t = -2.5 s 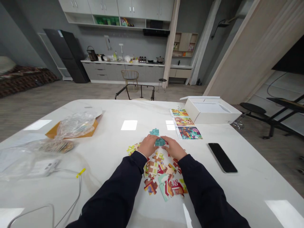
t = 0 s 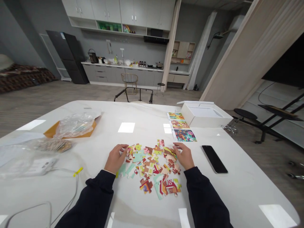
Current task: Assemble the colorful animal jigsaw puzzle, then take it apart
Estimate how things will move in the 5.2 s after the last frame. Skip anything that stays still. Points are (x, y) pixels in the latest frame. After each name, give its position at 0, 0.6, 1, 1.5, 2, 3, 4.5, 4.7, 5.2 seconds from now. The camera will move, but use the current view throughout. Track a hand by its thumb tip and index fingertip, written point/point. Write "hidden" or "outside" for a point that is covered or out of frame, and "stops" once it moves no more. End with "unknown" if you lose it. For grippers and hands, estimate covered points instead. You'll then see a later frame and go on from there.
brown and yellow puzzle piece with teal back: (170, 151) (171, 152) (171, 150) (176, 151) (196, 169) hidden hidden hidden hidden
mint and yellow puzzle piece: (124, 170) (124, 170) (124, 170) (124, 170) (121, 171) (122, 173) (116, 171) (114, 174) (117, 177)
mint green puzzle piece: (137, 157) (137, 157) (137, 157) (137, 157) (137, 157) (137, 157) (128, 173) (124, 175) (125, 175)
left hand: (127, 149)/(128, 147) (122, 163)/(123, 157) (127, 155)/(129, 145) (112, 157)/(119, 150) (121, 176)/(120, 164) (127, 175)/(125, 169) (118, 172)/(118, 165) (115, 176)/(116, 166) (118, 182)/(120, 169)
right hand: (174, 147)/(173, 145) (168, 153)/(169, 147) (169, 151)/(172, 144) (177, 150)/(177, 146) (198, 170)/(200, 163) (138, 165)/(135, 156) (127, 180)/(126, 170) (124, 183)/(122, 169) (128, 186)/(124, 174)

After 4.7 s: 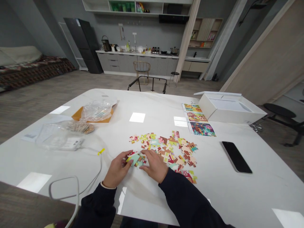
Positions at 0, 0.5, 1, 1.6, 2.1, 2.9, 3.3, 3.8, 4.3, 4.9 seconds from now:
mint and yellow puzzle piece: (133, 158) (136, 161) (134, 159) (128, 158) (137, 163) stops
pink and brown puzzle piece: (163, 140) (163, 140) (163, 140) (163, 140) (163, 140) (163, 140) (163, 140) (163, 140) (163, 140) (170, 142)
left hand: (134, 159)/(134, 151) (136, 166)/(138, 154) (131, 164)/(137, 153) (129, 161)/(132, 154) (139, 165)/(143, 151) (151, 146)/(153, 140) (132, 163)/(135, 159) (140, 149)/(139, 138) (152, 144)/(153, 136) (172, 147)/(169, 142)
right hand: (141, 167)/(140, 155) (145, 170)/(142, 159) (145, 165)/(141, 161) (143, 167)/(142, 165) (143, 166)/(141, 159) (190, 141)/(189, 143) (188, 142)/(187, 144) stops

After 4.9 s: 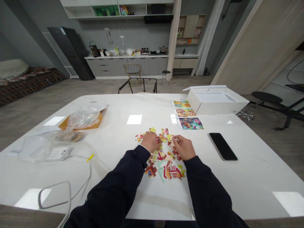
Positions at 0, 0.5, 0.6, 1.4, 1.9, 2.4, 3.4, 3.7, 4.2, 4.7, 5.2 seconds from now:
pink and brown puzzle piece: (159, 140) (123, 154) (120, 162) hidden hidden (126, 159) hidden hidden hidden hidden hidden
red and cream puzzle piece: hidden hidden hidden hidden (145, 142) (127, 144) (124, 152) (125, 149) (121, 149) hidden hidden
orange and lime puzzle piece: hidden hidden hidden hidden hidden (148, 155) (148, 155) (148, 155) (152, 155) (123, 149) (121, 150)
left hand: (161, 145)/(157, 140) (125, 158)/(124, 149) (121, 166)/(122, 157) (146, 147)/(147, 141) (146, 146)/(147, 140) (129, 144)/(128, 141) (123, 156)/(129, 148) (125, 153)/(128, 143) (152, 162)/(155, 157) (124, 151)/(123, 145) (152, 162)/(154, 154)

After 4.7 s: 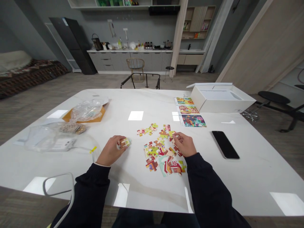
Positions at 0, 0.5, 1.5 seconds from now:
yellow-green puzzle piece: (152, 151) (153, 151) (124, 144)
left hand: (126, 145)/(125, 139) (153, 157)/(156, 149) (129, 147)/(129, 140)

